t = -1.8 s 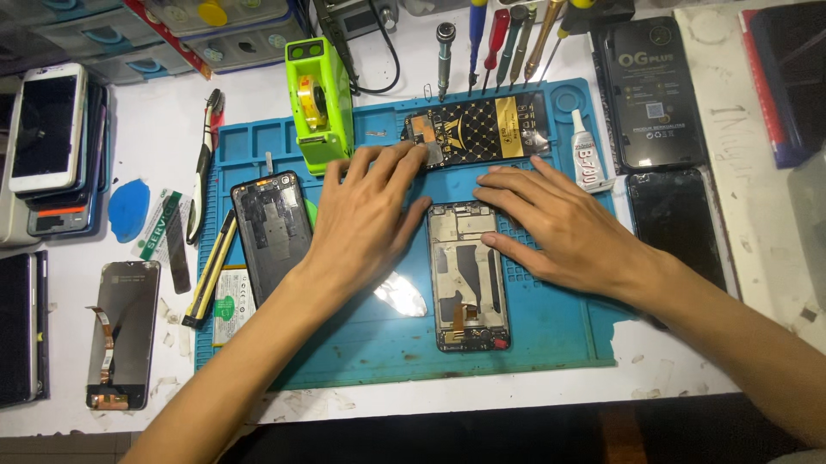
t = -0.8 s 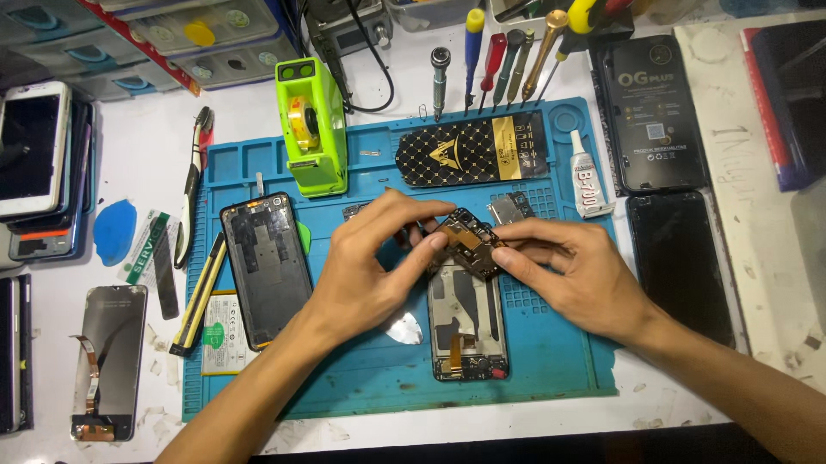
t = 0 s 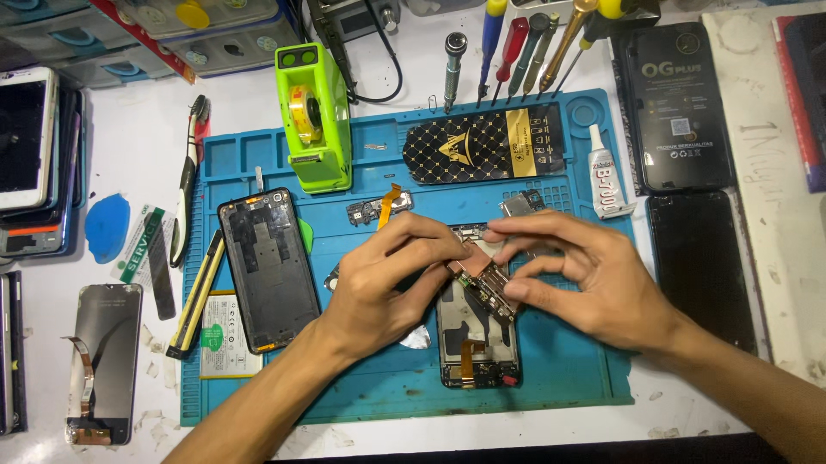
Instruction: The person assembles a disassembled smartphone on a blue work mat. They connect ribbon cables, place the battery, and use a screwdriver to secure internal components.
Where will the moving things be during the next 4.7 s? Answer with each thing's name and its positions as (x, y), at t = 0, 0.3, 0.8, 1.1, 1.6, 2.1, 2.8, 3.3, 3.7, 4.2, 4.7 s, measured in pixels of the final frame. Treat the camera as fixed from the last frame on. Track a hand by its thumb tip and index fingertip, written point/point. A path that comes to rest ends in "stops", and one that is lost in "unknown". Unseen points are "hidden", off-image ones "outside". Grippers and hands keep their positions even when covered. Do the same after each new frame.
phone motherboard with copper patch: (485, 276) (507, 252) (469, 248) (473, 247) (478, 251) (475, 248) (474, 249) (475, 250) (483, 255) (504, 244) (473, 237)
left hand: (452, 256)/(463, 251) (455, 246)/(465, 224) (434, 227)/(435, 242) (444, 230)/(449, 228) (454, 227)/(461, 224) (455, 236)/(459, 222) (458, 255)/(456, 223) (461, 269)/(459, 225) (463, 257)/(441, 245) (478, 275)/(492, 243) (443, 223)/(439, 213)
right hand: (508, 293)/(493, 227) (513, 269)/(501, 201) (519, 251)/(516, 229) (506, 275)/(503, 209) (506, 270)/(504, 218) (505, 269)/(500, 217) (500, 270)/(501, 222) (501, 267)/(501, 223) (513, 273)/(530, 262) (501, 295)/(496, 281) (494, 284)/(505, 209)

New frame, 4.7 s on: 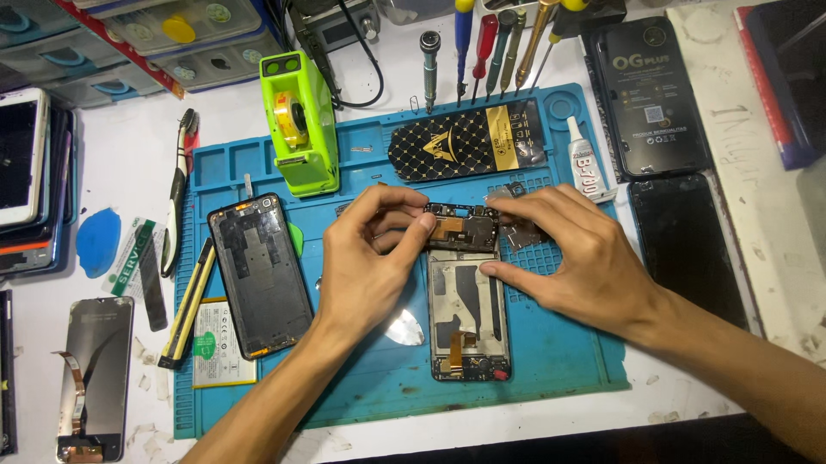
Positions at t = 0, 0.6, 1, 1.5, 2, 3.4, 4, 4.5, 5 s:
left hand: (430, 216)/(426, 206) (437, 230)/(436, 232) (441, 231)/(441, 222) (438, 238)/(432, 233) (388, 206)/(385, 203) (454, 278)/(444, 272) (446, 265)/(437, 264) (446, 281)/(435, 279) (449, 282)/(444, 275)
right hand: (485, 275)/(490, 199) (490, 265)/(488, 211) (493, 258)/(490, 223) (487, 268)/(489, 233) (491, 274)/(471, 221) (481, 266)/(470, 223) stops

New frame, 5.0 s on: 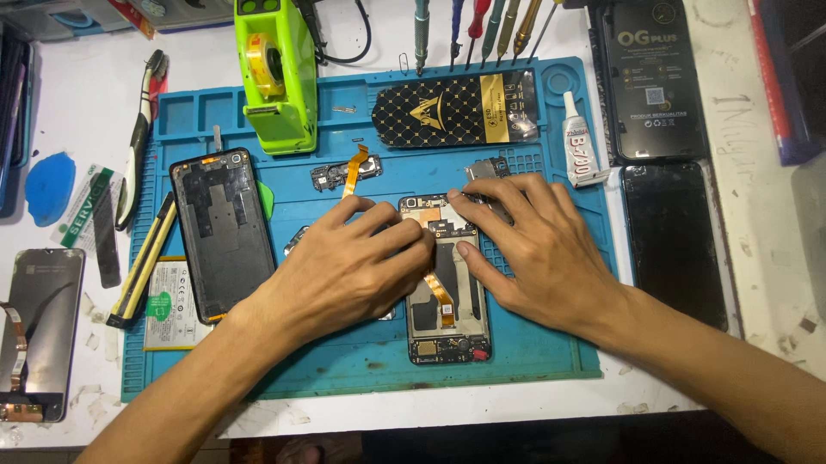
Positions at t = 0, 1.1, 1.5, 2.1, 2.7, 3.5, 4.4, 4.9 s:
loose orange ribbon cable: (351, 180) (354, 171) (348, 217) (478, 293) (474, 290) stops
left hand: (426, 255)/(421, 247) (366, 177)/(356, 154) (361, 168)/(356, 170) (447, 257)/(446, 254) (457, 264)/(450, 261) stops
right hand: (460, 246)/(451, 196) (459, 250)/(452, 196) (459, 250)/(455, 196) (470, 240)/(460, 202) (477, 338)/(437, 226) (475, 342)/(437, 228) (470, 342)/(432, 225) (469, 342)/(432, 223)

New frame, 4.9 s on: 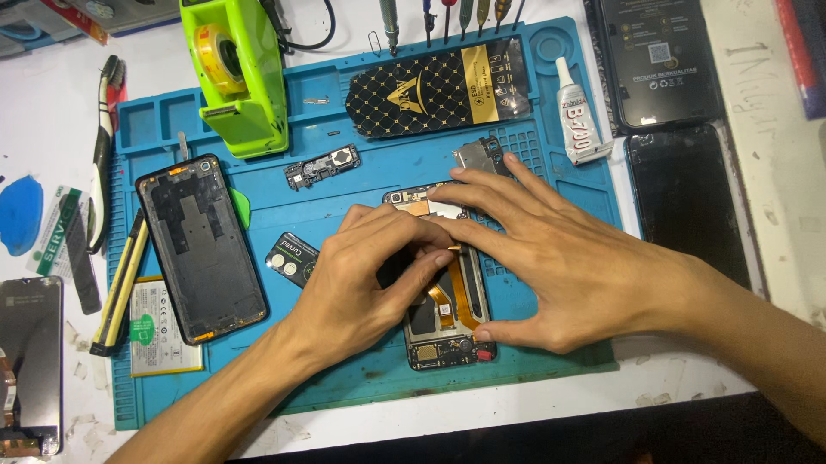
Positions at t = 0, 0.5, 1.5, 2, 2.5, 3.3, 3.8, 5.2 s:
loose orange ribbon cable: (461, 291) (462, 292) (468, 291) (469, 289) (468, 291) (470, 284) (467, 274) (515, 280)
left hand: (447, 257)/(441, 255) (449, 259)/(444, 255) (447, 259)/(442, 257) (450, 260)/(445, 258) (449, 259)/(444, 257) (470, 348)/(480, 342) (484, 350)/(491, 341) (477, 368)/(494, 334)
right hand: (470, 343)/(417, 219) (472, 352)/(419, 216) (489, 346)/(412, 213) (487, 342)/(418, 214) (483, 341)/(416, 213) (491, 310)/(427, 227) (473, 289)/(437, 230) (480, 317)/(486, 312)

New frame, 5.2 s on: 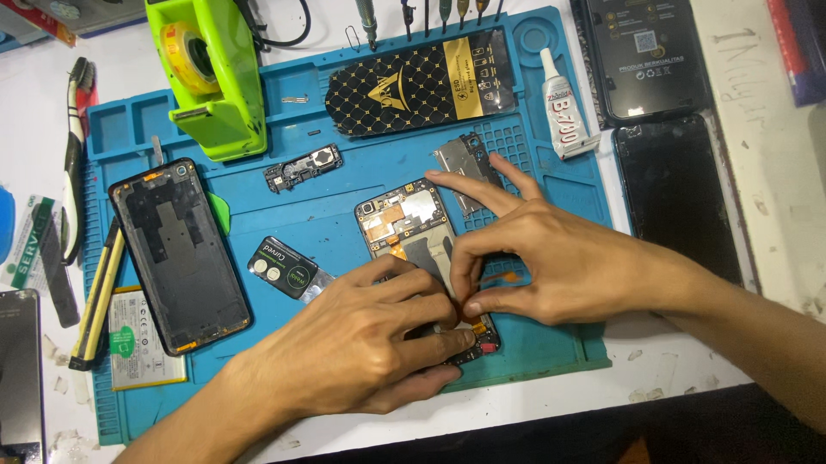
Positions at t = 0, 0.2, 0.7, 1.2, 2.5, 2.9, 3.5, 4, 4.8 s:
loose orange ribbon cable: (501, 280) (503, 286) (497, 295) (492, 293) (489, 315) (486, 310) (485, 308) (482, 305) (445, 283)
left hand: (464, 371)/(481, 336) (446, 362)/(469, 337) (433, 363)/(428, 342) (434, 365)/(437, 337) (454, 380)/(459, 330) (467, 370)/(451, 334) (452, 380)/(434, 344) (455, 367)/(456, 333) (455, 380)/(462, 328)
right hand: (467, 318)/(473, 313) (474, 307)/(475, 309) (455, 318)/(457, 304) (452, 317)/(460, 295) (453, 303)/(451, 304) (452, 307)/(448, 302) (449, 313)/(450, 303) (451, 307)/(445, 301) (453, 308)/(442, 283)

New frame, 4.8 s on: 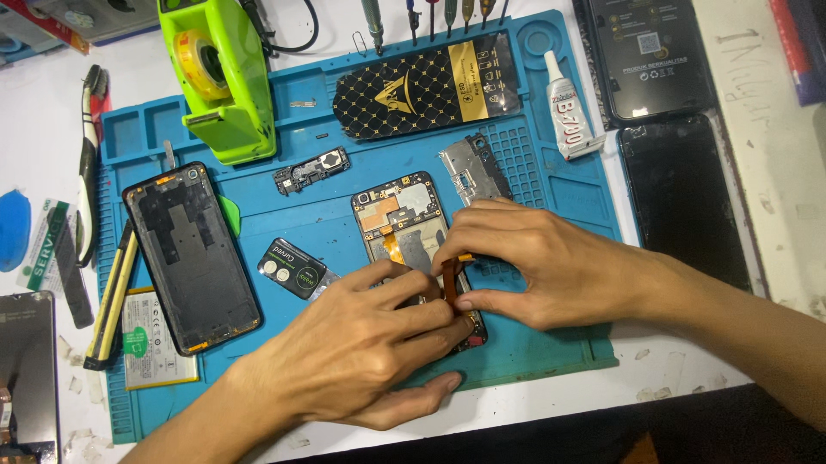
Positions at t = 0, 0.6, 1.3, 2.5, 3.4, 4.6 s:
left hand: (461, 378)/(468, 326) (468, 381)/(470, 329) (464, 378)/(468, 331) (464, 383)/(466, 331) (459, 383)/(467, 331) (471, 376)/(452, 338)
right hand: (459, 306)/(448, 282) (460, 307)/(445, 278) (458, 311)/(445, 277) (461, 310)/(431, 263) stops

